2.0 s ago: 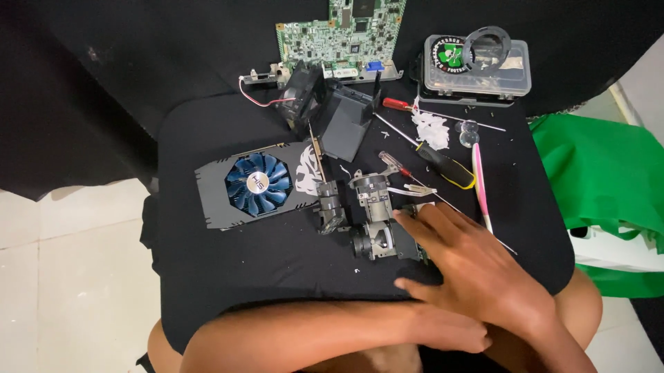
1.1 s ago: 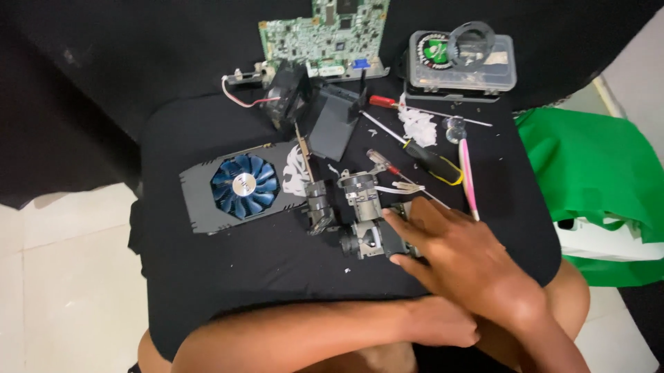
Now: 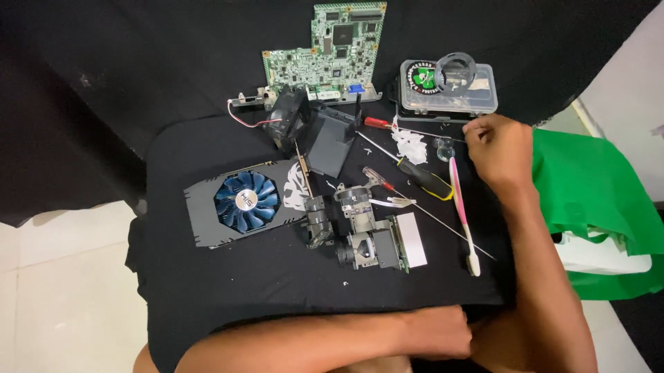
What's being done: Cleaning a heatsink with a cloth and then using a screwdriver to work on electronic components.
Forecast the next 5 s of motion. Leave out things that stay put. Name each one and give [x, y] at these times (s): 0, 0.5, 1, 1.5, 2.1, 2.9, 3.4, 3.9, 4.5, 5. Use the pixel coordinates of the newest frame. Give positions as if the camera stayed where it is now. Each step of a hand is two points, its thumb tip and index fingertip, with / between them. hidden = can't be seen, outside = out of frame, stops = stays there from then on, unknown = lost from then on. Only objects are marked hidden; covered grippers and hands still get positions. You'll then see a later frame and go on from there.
long screwdriver with clear and red handle: [426, 212] [426, 212] [426, 212] [426, 212] [426, 212] [426, 212] [426, 212] [426, 212] [426, 212] [433, 199]
tiny screw: [464, 128] [388, 266] [380, 264] hidden hidden [381, 268] hidden hidden hidden hidden
left hand: [457, 344]/[447, 344] [462, 344]/[465, 347] [465, 341]/[464, 346] [469, 345]/[466, 350] [475, 349]/[464, 357] [473, 339]/[469, 345] [467, 341]/[468, 346] [475, 343]/[468, 357] [391, 290]/[395, 271] [392, 291]/[393, 274]
right hand: [475, 132]/[466, 131] [401, 271]/[391, 266] [388, 272]/[387, 266] [389, 265]/[391, 259] [387, 269]/[386, 266] [385, 273]/[387, 271] [400, 259]/[393, 254] [430, 191]/[441, 170] [446, 192]/[453, 199] [434, 200]/[437, 201]

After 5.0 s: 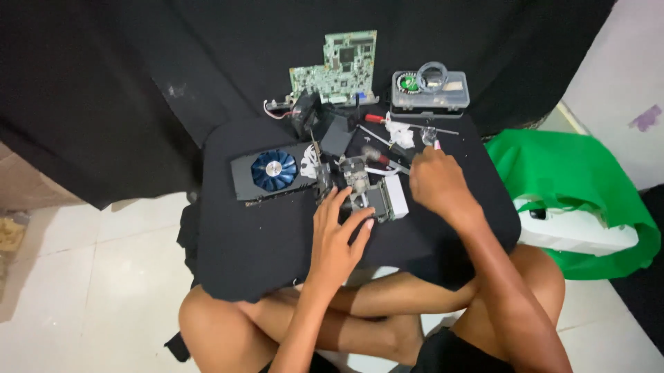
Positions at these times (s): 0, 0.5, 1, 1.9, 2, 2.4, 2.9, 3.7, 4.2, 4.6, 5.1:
long screwdriver with clear and red handle: [415, 174] [447, 113] [447, 119] [446, 129] [445, 128] [446, 104] [467, 164] [454, 184] [456, 180] [457, 177] [453, 175]
projector optical assembly with heatsink: [368, 195] [370, 194] [374, 192] [371, 190] [371, 186] [373, 180] [371, 179] [367, 184] stops
small black lens module: [324, 179] [324, 179] [324, 179] [307, 188] [314, 193] stops
left hand: [370, 223]/[372, 213] [368, 220]/[365, 218] [368, 204]/[363, 205] [377, 206]/[370, 173] [377, 197]/[374, 172] [381, 194]/[377, 170] [399, 189]/[373, 176] [378, 199]/[380, 176] stops
right hand: [414, 173]/[418, 176] [446, 117]/[444, 112] [436, 184]/[412, 206] [430, 129]/[430, 132] [432, 122]/[423, 140] [428, 110]/[437, 104] [453, 160]/[448, 168] [435, 184]/[433, 188] [436, 180]/[435, 182] stops

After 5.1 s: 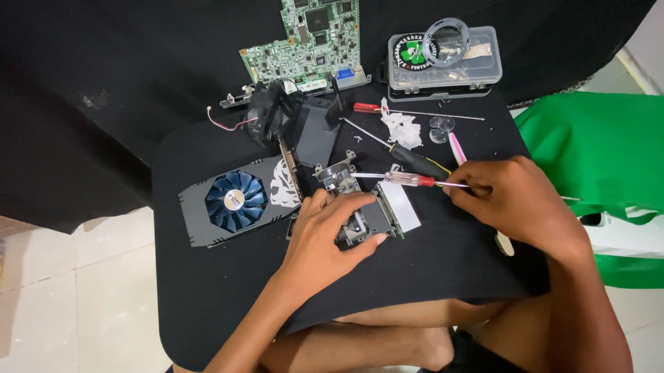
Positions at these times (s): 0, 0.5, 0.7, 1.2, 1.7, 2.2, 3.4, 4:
long screwdriver with clear and red handle: [480, 188] [479, 183] [477, 183] [477, 183] [476, 184] [435, 225] [413, 226] [422, 212]
right hand: [454, 193]/[452, 194] [449, 187]/[448, 186] [449, 188]/[446, 187] [449, 187]/[446, 186] [448, 187]/[445, 184] [413, 231]/[410, 228] [382, 235]/[396, 239] [405, 218]/[400, 217]

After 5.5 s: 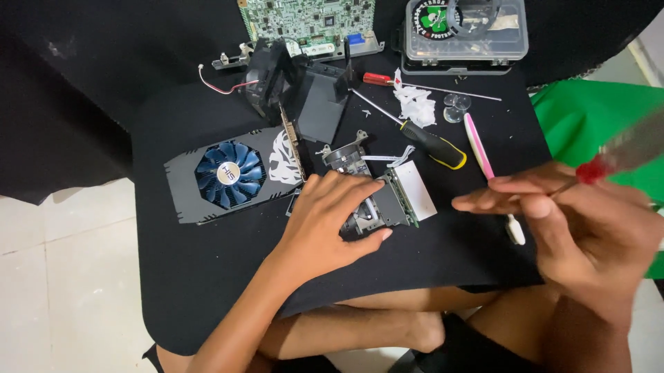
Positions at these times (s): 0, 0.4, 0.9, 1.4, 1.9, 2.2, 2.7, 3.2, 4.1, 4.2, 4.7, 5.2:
long screwdriver with clear and red handle: [550, 195] [575, 188] [565, 204] [588, 205] [570, 168] [555, 167] [551, 173] [555, 228] [593, 210] [598, 207] [607, 207] [582, 212]
left hand: [388, 229]/[382, 184] [390, 225]/[392, 201] [389, 221]/[390, 199] [391, 226]/[389, 193] [393, 230]/[387, 210] [390, 221]/[383, 218] [388, 222]/[381, 218] [389, 221]/[380, 219] [392, 223]/[384, 205] [390, 219]/[382, 205] [394, 223]/[385, 212] [391, 221]/[380, 210]
right hand: [523, 192]/[495, 184] [545, 179]/[524, 200] [518, 198]/[505, 211] [545, 192]/[519, 204] [549, 157]/[516, 186] [542, 156]/[509, 180] [532, 163]/[503, 189] [510, 221]/[487, 225] [567, 206]/[545, 207] [577, 201]/[549, 207] [590, 201]/[561, 207] [540, 205]/[516, 209]

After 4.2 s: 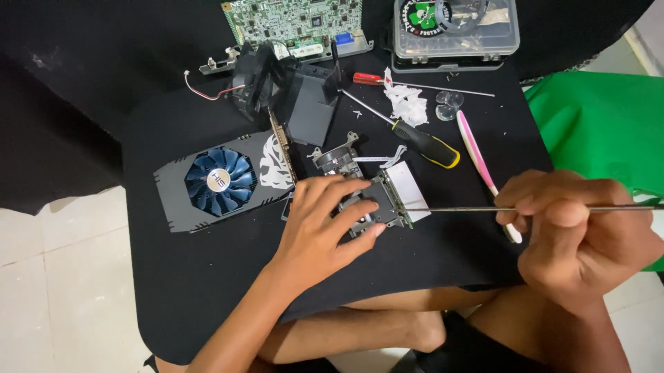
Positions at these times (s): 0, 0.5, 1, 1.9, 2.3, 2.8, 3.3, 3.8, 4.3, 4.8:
long screwdriver with clear and red handle: [588, 208] [598, 207] [572, 213] [567, 209] [554, 212] [521, 224] [387, 199] [351, 201] [463, 120] [427, 133]
left hand: [382, 223]/[373, 209] [386, 226]/[376, 216] [383, 224]/[371, 214] [390, 229]/[371, 193] [390, 228]/[371, 195] [389, 228]/[370, 197] [388, 228]/[370, 197] [380, 231]/[365, 210] [384, 228]/[374, 204] [388, 228]/[372, 203]
right hand: [566, 203]/[540, 208] [580, 203]/[552, 207] [529, 208]/[506, 210] [524, 204]/[508, 212] [509, 208]/[494, 211] [458, 221]/[464, 221] [363, 210]/[407, 218] [366, 219]/[377, 221] [451, 132]/[434, 161] [425, 150]/[410, 160]

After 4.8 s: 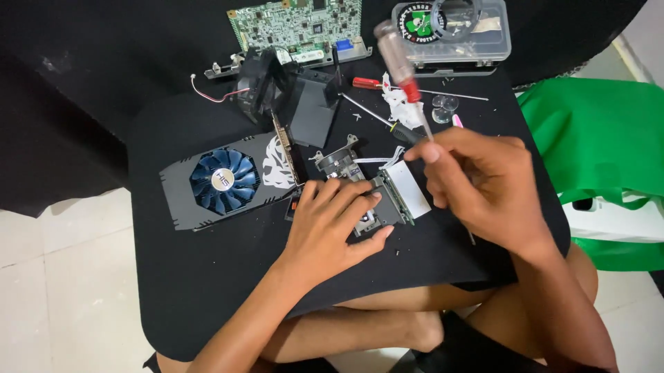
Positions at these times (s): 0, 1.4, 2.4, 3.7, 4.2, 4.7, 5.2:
long screwdriver with clear and red handle: [427, 133] [459, 142] [530, 132] [498, 160] [536, 142] [532, 144] [524, 155]
tiny screw: [396, 252] [399, 245] [385, 221] [371, 239] [371, 228] [380, 221] [380, 221]
left hand: [391, 226]/[375, 202] [400, 256]/[375, 198] [386, 228]/[378, 216] [346, 233]/[356, 213] [382, 229]/[373, 214] [379, 222]/[373, 218] [380, 224]/[371, 221]
right hand: [426, 148]/[412, 159] [437, 168]/[440, 184] [499, 146]/[492, 154] [458, 179]/[448, 188] [500, 155]/[493, 161] [497, 159]/[489, 165] [488, 169]/[481, 174]

